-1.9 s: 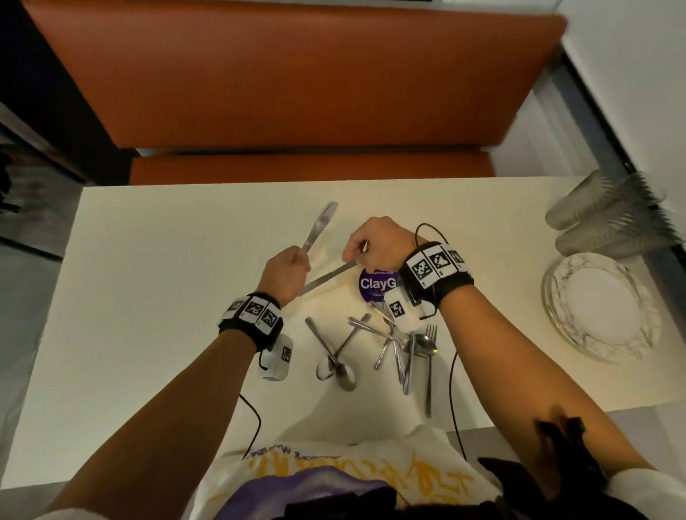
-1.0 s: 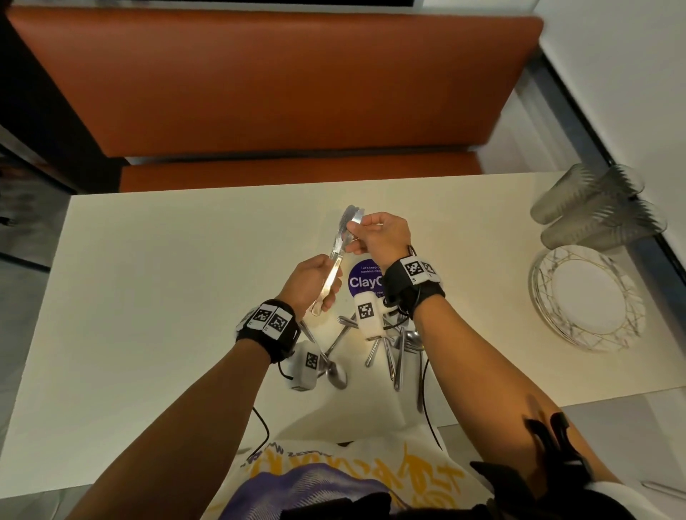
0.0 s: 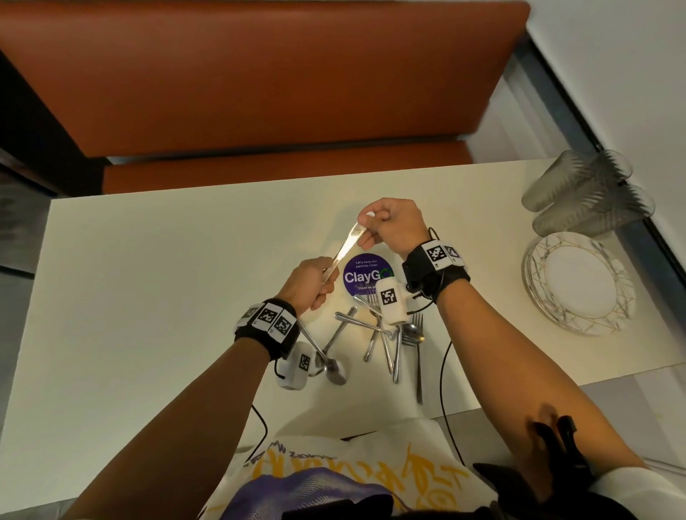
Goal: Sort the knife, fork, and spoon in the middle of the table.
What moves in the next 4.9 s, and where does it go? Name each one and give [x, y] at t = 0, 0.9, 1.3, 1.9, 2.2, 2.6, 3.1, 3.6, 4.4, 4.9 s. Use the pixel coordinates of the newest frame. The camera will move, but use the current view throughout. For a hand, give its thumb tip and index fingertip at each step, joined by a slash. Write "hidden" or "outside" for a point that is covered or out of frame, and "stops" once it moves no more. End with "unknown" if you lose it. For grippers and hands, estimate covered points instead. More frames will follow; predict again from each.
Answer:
silver table knife: [342, 254] [370, 247] [369, 249] [367, 250] stops
silver spoon: [324, 357] [324, 357] [324, 357] [324, 357] [324, 357] [324, 357] [324, 357] [313, 348] [270, 299] [271, 299]
silver spoon: [333, 337] [333, 337] [333, 337] [333, 337] [333, 337] [333, 337] [331, 343] [327, 345] [325, 347] [319, 302]
left hand: [331, 266]/[332, 280] [338, 253]/[339, 251] [336, 252]/[338, 250] [335, 258]/[336, 252] [337, 261]/[333, 245] [316, 278]/[319, 275] [308, 349]/[322, 343] [291, 345]/[296, 346] [260, 306]/[270, 309] [271, 305]/[277, 305]
right hand: [363, 219]/[361, 220] [399, 241]/[402, 243] [392, 253]/[393, 243] [396, 251]/[393, 244] [398, 254]/[394, 240] [397, 255]/[393, 250] [344, 319]/[338, 319] [346, 323]/[338, 323] [335, 345]/[327, 338] [323, 309]/[324, 306]

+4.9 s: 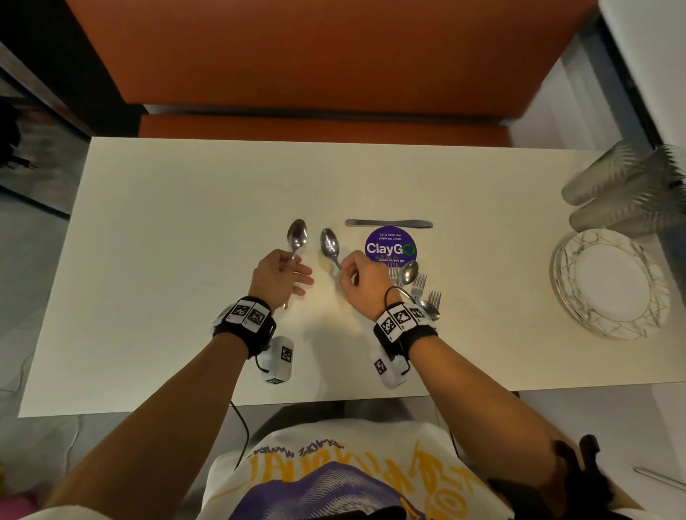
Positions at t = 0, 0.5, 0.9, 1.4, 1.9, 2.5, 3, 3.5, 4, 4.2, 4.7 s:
silver spoon: [293, 257] [338, 269] [347, 258] [368, 260] [372, 253] [400, 230] [425, 243] [419, 249] [406, 253] [403, 262] [402, 275]
silver spoon: [406, 278] [406, 278] [406, 278] [406, 278] [398, 295] [425, 240] [423, 242] hidden hidden hidden hidden
left hand: [292, 263]/[298, 264] [335, 270]/[340, 262] [334, 274]/[345, 268] [354, 270]/[369, 277] [357, 265]/[370, 271] [383, 242]/[396, 248] [411, 249]/[423, 253] [408, 253]/[422, 258] [394, 261]/[404, 270] [392, 269]/[399, 279] [390, 282]/[397, 294]
right hand: [343, 272]/[344, 270] [343, 264]/[346, 263] [351, 254]/[357, 260] [388, 235]/[386, 234] [415, 264]/[413, 263] [440, 213]/[436, 212] [445, 210]/[442, 210] [435, 216]/[434, 217] [434, 241]/[431, 240] [438, 280]/[439, 283] [432, 310]/[443, 326]

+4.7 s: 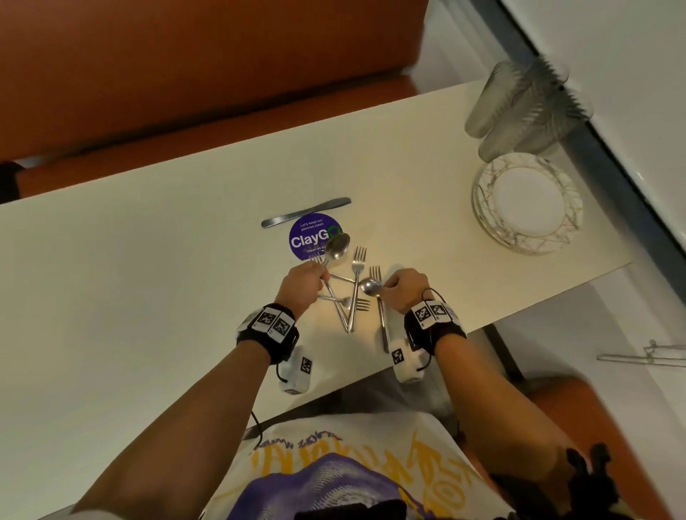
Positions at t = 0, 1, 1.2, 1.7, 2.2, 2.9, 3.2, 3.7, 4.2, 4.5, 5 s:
silver spoon: [326, 263] [371, 233] [369, 224] [354, 192] [328, 185] [324, 183] [324, 184] [319, 209] stops
silver spoon: [352, 281] [368, 237] [364, 228] hidden hidden hidden hidden hidden hidden hidden hidden
silver fork: [332, 295] [332, 295] [332, 295] [332, 295] [332, 295] [332, 295] [332, 295] [329, 287] [320, 255] [298, 234] [289, 249]
silver fork: [355, 289] [355, 289] [355, 289] [355, 289] [355, 289] [355, 289] [355, 289] [355, 289] [355, 289] [355, 289] [350, 276]
left hand: [320, 272]/[329, 282] [359, 231]/[369, 237] [355, 232]/[368, 234] [333, 234]/[337, 227] [298, 230]/[298, 226] [298, 236]/[296, 228] [299, 240]/[297, 236] [303, 251]/[305, 249] [303, 220]/[297, 216] [297, 225]/[303, 228] [290, 247]/[299, 250]
right hand: [370, 285]/[385, 297] [402, 195]/[397, 198] [387, 193]/[389, 189] [364, 193]/[361, 193] [352, 206]/[350, 206] [347, 208]/[347, 208] [358, 209]/[356, 205] [335, 247]/[336, 238] [316, 242]/[318, 241] [329, 239]/[324, 237] [345, 242]/[345, 239]

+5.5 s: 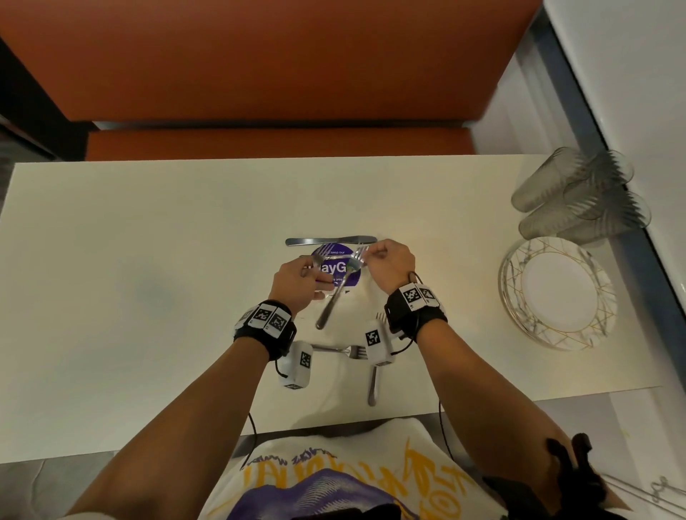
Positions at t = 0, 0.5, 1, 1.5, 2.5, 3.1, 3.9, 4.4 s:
silver fork: [309, 268] [327, 286] [343, 277] [338, 284] [345, 295] [344, 295] [291, 301] [297, 289]
silver fork: [375, 371] [375, 371] [375, 371] [377, 360] [351, 295] hidden hidden hidden
silver fork: [329, 348] [329, 348] [329, 348] [329, 348] [329, 348] [329, 348] [302, 348] [313, 325]
left hand: [313, 272]/[324, 266] [330, 268]/[346, 269] [339, 280]/[348, 293] [340, 288]/[347, 297] [349, 285]/[361, 297] [346, 283]/[361, 297] [288, 309]/[296, 317] [289, 296]/[301, 303]
right hand: [368, 254]/[366, 252] [352, 250]/[356, 247] [370, 266]/[367, 259] [384, 318]/[381, 316] [377, 252]/[378, 251] [372, 255]/[373, 252] [311, 362]/[330, 339] [329, 305]/[326, 304]

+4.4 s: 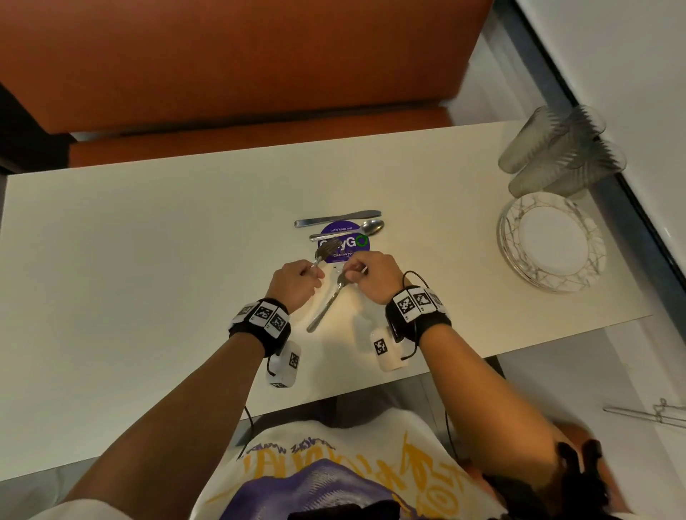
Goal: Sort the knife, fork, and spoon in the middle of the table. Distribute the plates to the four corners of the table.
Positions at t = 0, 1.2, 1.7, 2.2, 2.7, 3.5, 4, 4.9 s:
silver fork: [315, 264] [355, 244] [355, 248] [355, 245] [378, 244] stops
white gold-patterned plate: [553, 240] [553, 240] [553, 240] [553, 240] [553, 240] [553, 240] [544, 243] [396, 209]
left hand: [309, 271]/[322, 276] [339, 265]/[337, 257] [329, 256]/[329, 251] [326, 257]/[328, 252] [345, 249]/[345, 242] [512, 219]/[498, 215] [505, 238]/[497, 239] [338, 203]/[343, 205]
right hand: [350, 273]/[346, 273] [375, 229]/[379, 229] [378, 242]/[380, 250] [375, 242]/[384, 238] [407, 242]/[404, 241] [583, 237]/[584, 228] [576, 237]/[587, 231] [445, 189]/[447, 190]

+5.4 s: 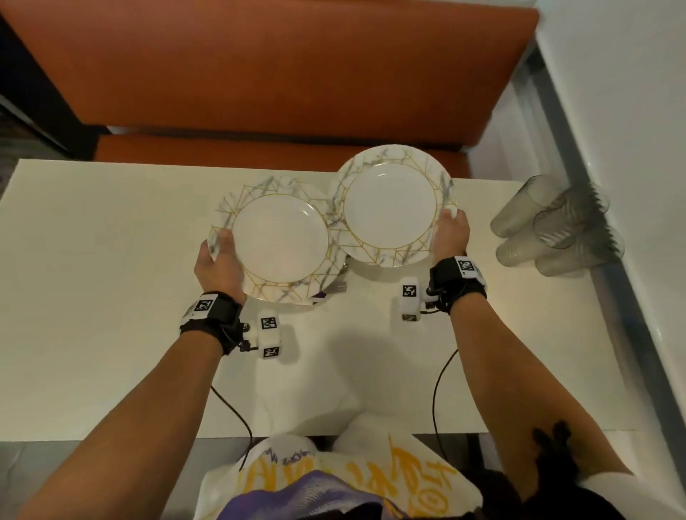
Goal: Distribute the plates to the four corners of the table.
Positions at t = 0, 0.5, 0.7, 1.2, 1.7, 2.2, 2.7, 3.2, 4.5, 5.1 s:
white gold-patterned plate: [391, 205] [401, 220] stops
white gold-patterned plate: [280, 239] [272, 228] [281, 226] [300, 233] [325, 269] [389, 332] [413, 377] [412, 375] [351, 358] [351, 358]
white gold-patterned plate: hidden hidden hidden hidden hidden [282, 309] [264, 323] [272, 325] [221, 284] [225, 209]
white gold-patterned plate: hidden hidden hidden hidden hidden hidden hidden hidden [160, 312] [146, 304]
left hand: [227, 230]/[207, 245] [215, 240]/[199, 254] [222, 239]/[216, 242] [242, 239]/[227, 246] [271, 253]/[270, 259] [228, 287]/[232, 290] [206, 302]/[220, 309] [216, 302]/[228, 316] [97, 290]/[123, 306] [59, 302]/[96, 317]
right hand: [445, 213]/[443, 214] [443, 236]/[445, 238] [443, 236]/[438, 246] [440, 247]/[445, 245] [361, 248]/[380, 235] [442, 325]/[442, 322] [465, 384]/[465, 382] [458, 393]/[469, 384] [267, 255]/[275, 251] [272, 210]/[271, 214]

